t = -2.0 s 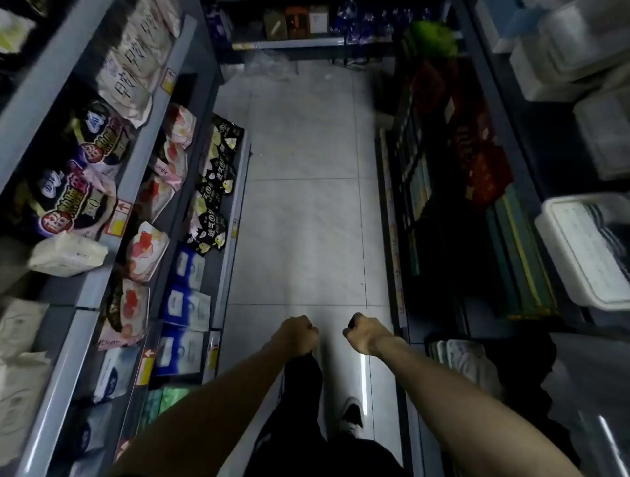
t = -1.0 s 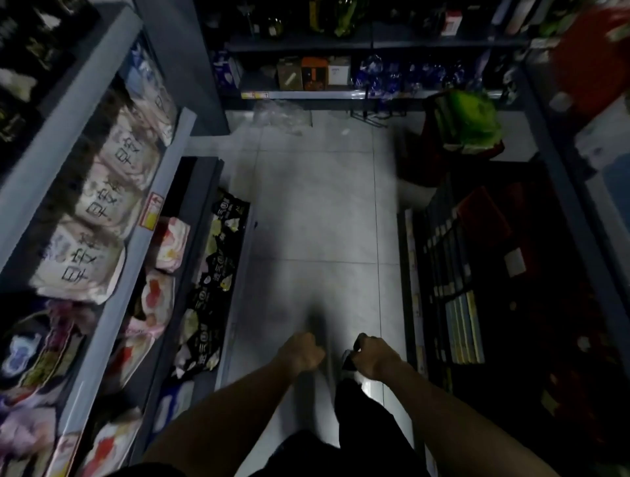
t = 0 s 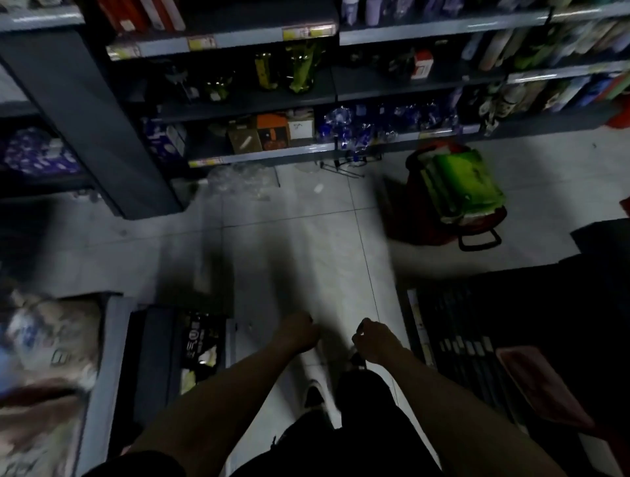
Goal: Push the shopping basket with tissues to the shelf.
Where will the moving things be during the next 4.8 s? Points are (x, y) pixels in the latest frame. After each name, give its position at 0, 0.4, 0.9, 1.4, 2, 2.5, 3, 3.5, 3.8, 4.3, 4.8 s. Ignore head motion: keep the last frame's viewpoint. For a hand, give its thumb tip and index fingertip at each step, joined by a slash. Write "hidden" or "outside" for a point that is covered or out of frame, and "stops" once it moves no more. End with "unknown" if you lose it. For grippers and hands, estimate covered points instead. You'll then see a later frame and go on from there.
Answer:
red shopping basket: (448, 202) (448, 202) (448, 202) (448, 202) (443, 196) (421, 208) (417, 209) (430, 178) (430, 179) (440, 182) (397, 237)
large green tissue pack: (463, 183) (463, 183) (463, 183) (463, 183) (466, 183) (438, 202) (436, 203) (456, 166) (454, 167) (461, 169) (400, 231)
left hand: (316, 329)/(304, 342) (360, 228)/(346, 234) (393, 162)/(380, 173) (421, 119)/(413, 130) (465, 129)/(460, 138) (450, 144)/(439, 150) (448, 139)/(430, 148) (477, 89)/(469, 94) (470, 91)/(450, 102) (514, 95)/(494, 105) unknown
right hand: (354, 339)/(362, 337) (387, 252)/(393, 257) (412, 187)/(416, 195) (444, 158)/(435, 169) (496, 193)/(478, 207) (483, 221)/(473, 242) (484, 214)/(466, 240) (503, 187)/(477, 211) (505, 179)/(480, 204) (486, 191)/(454, 212) (373, 245)/(354, 244)

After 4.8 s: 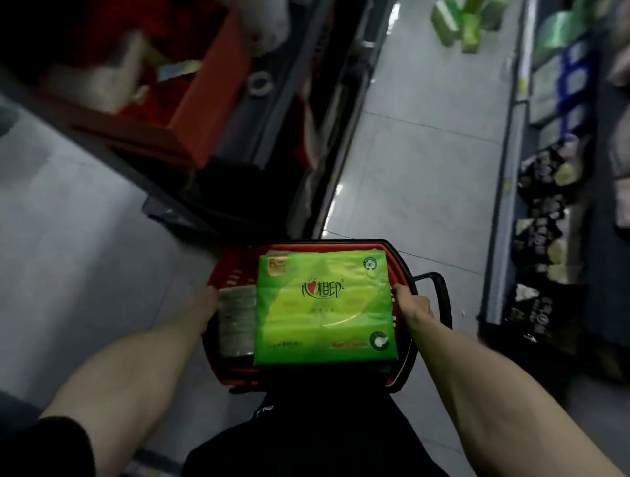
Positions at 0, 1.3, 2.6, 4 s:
red shopping basket: (310, 315) (445, 171) outside outside
large green tissue pack: (325, 307) (470, 156) outside outside
right hand: (395, 285)/(401, 305) (548, 145)/(539, 178) outside outside

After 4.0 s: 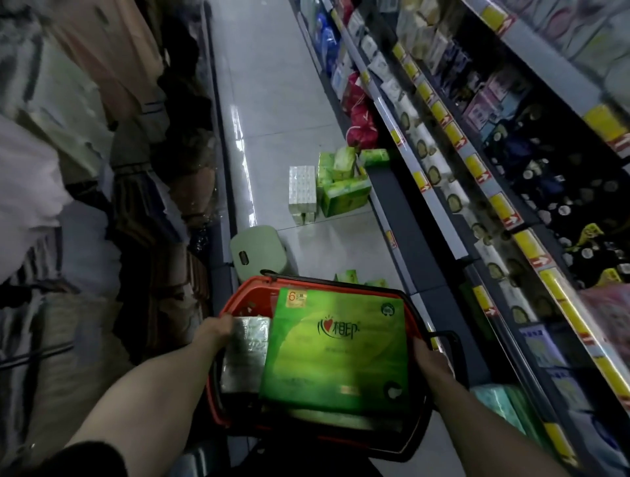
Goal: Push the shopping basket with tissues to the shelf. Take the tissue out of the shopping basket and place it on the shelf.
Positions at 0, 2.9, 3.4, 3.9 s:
red shopping basket: (320, 364) hidden hidden (360, 240)
large green tissue pack: (337, 351) hidden hidden (380, 211)

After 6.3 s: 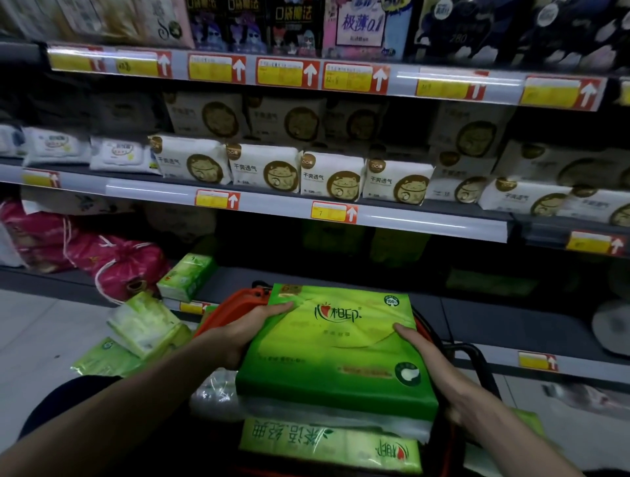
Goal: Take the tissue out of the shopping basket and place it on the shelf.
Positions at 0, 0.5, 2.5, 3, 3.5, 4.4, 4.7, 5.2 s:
large green tissue pack: (338, 349) (331, 327) (328, 275) (331, 277) (333, 257) stops
slim green tissue pack: (330, 445) (330, 445) (330, 445) (330, 445) (330, 445) (330, 445) (330, 445) (336, 426)
left hand: (294, 304)/(294, 314) (287, 277)/(301, 295) (280, 255)/(279, 261) unknown
right hand: (399, 322)/(386, 327) (387, 307)/(372, 317) (359, 266)/(372, 284) (338, 304)/(339, 299) (337, 293)/(338, 277) (332, 326)/(338, 323) (358, 404)/(360, 361) (373, 399)/(378, 379)

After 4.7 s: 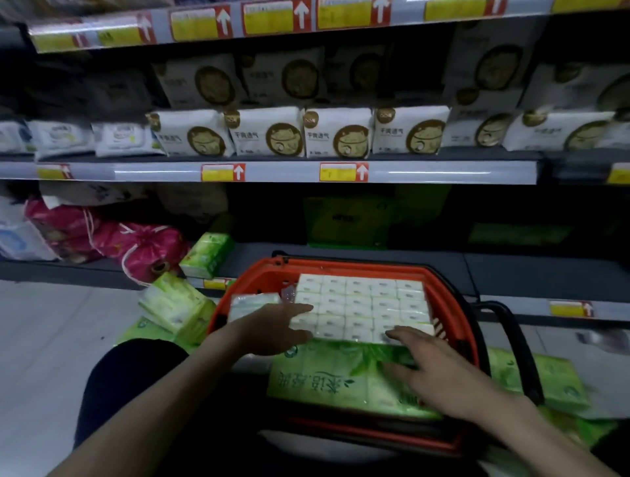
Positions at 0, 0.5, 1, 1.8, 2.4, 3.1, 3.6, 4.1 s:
slim green tissue pack: (352, 378) (353, 379) (354, 384) (280, 307) (211, 261) (222, 245) stops
left hand: (311, 334)/(310, 302) (311, 337)/(304, 333) (308, 375)/(312, 339) (241, 268)/(234, 291) (208, 243)/(204, 257) (208, 250)/(214, 257) (210, 258)/(206, 252) (199, 254)/(192, 248)
right hand: (382, 359)/(382, 320) (397, 354)/(401, 335) (387, 382)/(401, 351) (308, 300)/(307, 323) (216, 261)/(217, 271) (226, 253)/(225, 261) (234, 260)/(234, 266) (232, 264)/(234, 268)

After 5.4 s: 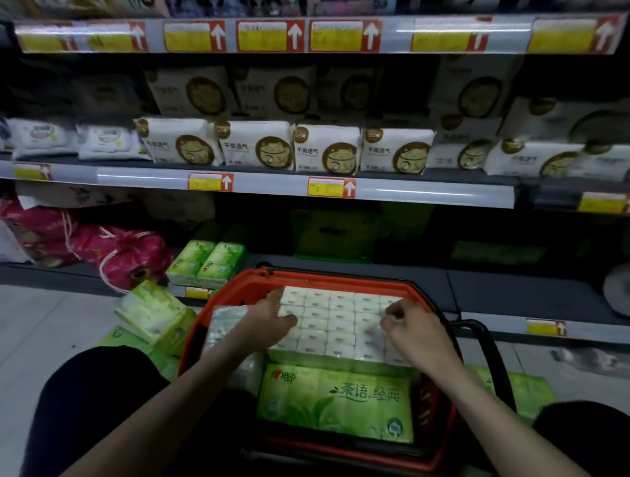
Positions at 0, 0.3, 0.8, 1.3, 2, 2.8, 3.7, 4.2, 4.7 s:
white and green pocket tissue multipack: (340, 329) (342, 329) (344, 329) (348, 318) (347, 300) (427, 275) (513, 295) (505, 295) (506, 280)
left hand: (298, 317)/(294, 298) (308, 329)/(304, 313) (302, 325)/(306, 312) (279, 289)/(284, 310) (272, 278)/(277, 271) (391, 255)/(401, 269) (515, 270)/(499, 279) (494, 287)/(488, 290) (481, 271)/(477, 275)
right hand: (383, 318)/(385, 314) (377, 333)/(387, 346) (367, 321)/(394, 321) (379, 302)/(386, 312) (406, 285)/(411, 270) (578, 270)/(533, 273) (533, 265)/(530, 303) (520, 280)/(533, 312) (504, 303)/(517, 289)

